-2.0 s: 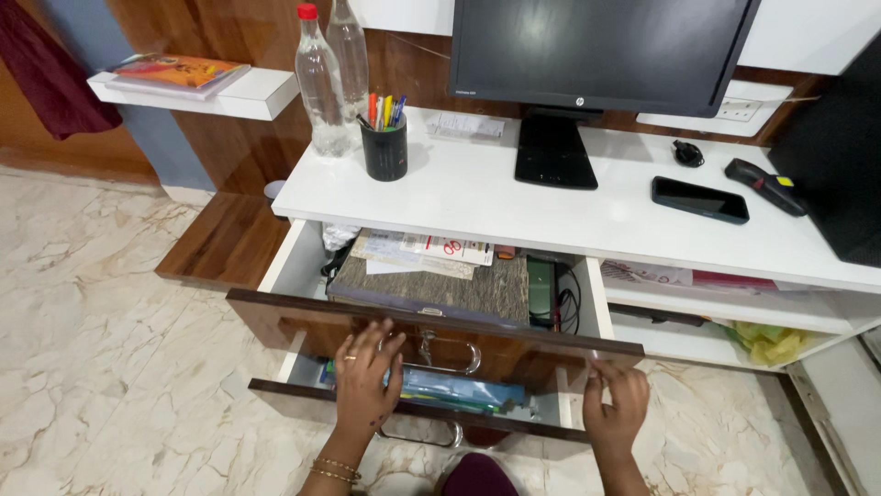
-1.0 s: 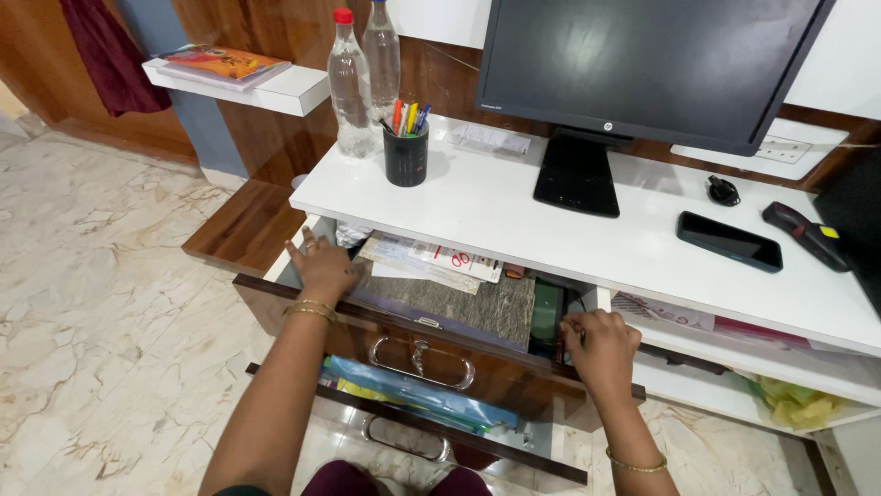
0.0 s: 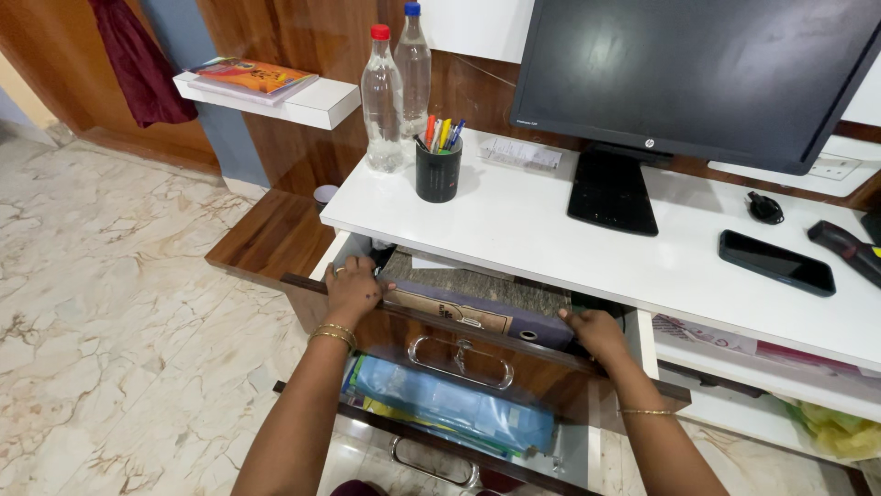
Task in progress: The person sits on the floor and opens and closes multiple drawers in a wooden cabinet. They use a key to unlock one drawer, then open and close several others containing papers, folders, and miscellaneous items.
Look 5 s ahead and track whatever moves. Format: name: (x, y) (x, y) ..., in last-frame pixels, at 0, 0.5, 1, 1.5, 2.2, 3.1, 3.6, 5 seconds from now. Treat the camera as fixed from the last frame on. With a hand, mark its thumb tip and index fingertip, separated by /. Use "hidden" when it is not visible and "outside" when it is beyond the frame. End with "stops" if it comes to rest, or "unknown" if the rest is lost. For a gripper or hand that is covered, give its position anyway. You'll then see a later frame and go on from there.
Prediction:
left hand: (394, 281)/(372, 267) (391, 279)/(365, 268) (447, 419)/(440, 402) (445, 445)/(424, 421) (439, 445)/(419, 424) (443, 439)/(428, 418) (444, 450)/(428, 430) (439, 401)/(424, 379)
right hand: (559, 311)/(574, 332) (626, 382)/(632, 382) (534, 471)/(542, 473) (532, 471)/(539, 469) (534, 485)/(539, 469) (535, 477)/(541, 461) (519, 470)/(529, 456) (464, 412)/(489, 395)

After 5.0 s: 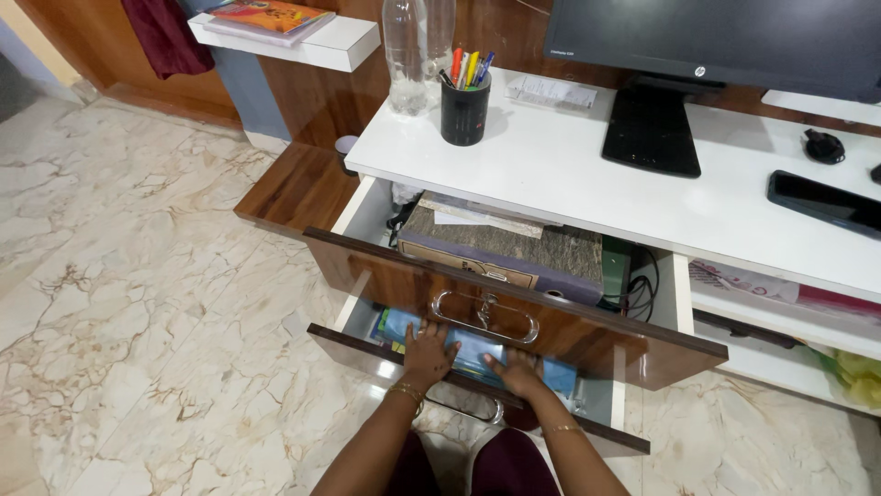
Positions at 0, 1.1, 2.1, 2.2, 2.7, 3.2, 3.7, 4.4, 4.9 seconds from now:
wooden drawer without lock: (464, 393) (464, 420) (462, 418) (462, 416) (452, 433) (442, 426) (437, 433) (441, 417) (407, 333)
left hand: (459, 345)/(444, 325) (437, 432)/(417, 379) (320, 461)/(255, 412) (355, 464)/(290, 421) (439, 439)/(410, 386) (451, 416)/(424, 374) (450, 410)/(419, 362) (480, 319)/(431, 279) (442, 273)/(396, 243)
right hand: (484, 356)/(509, 341) (516, 392)/(529, 401) (519, 394)/(532, 386) (529, 401)/(513, 376) (510, 392)/(529, 393) (504, 397)/(525, 394) (503, 396)/(525, 399) (510, 397)/(535, 402) (517, 378)/(537, 368)

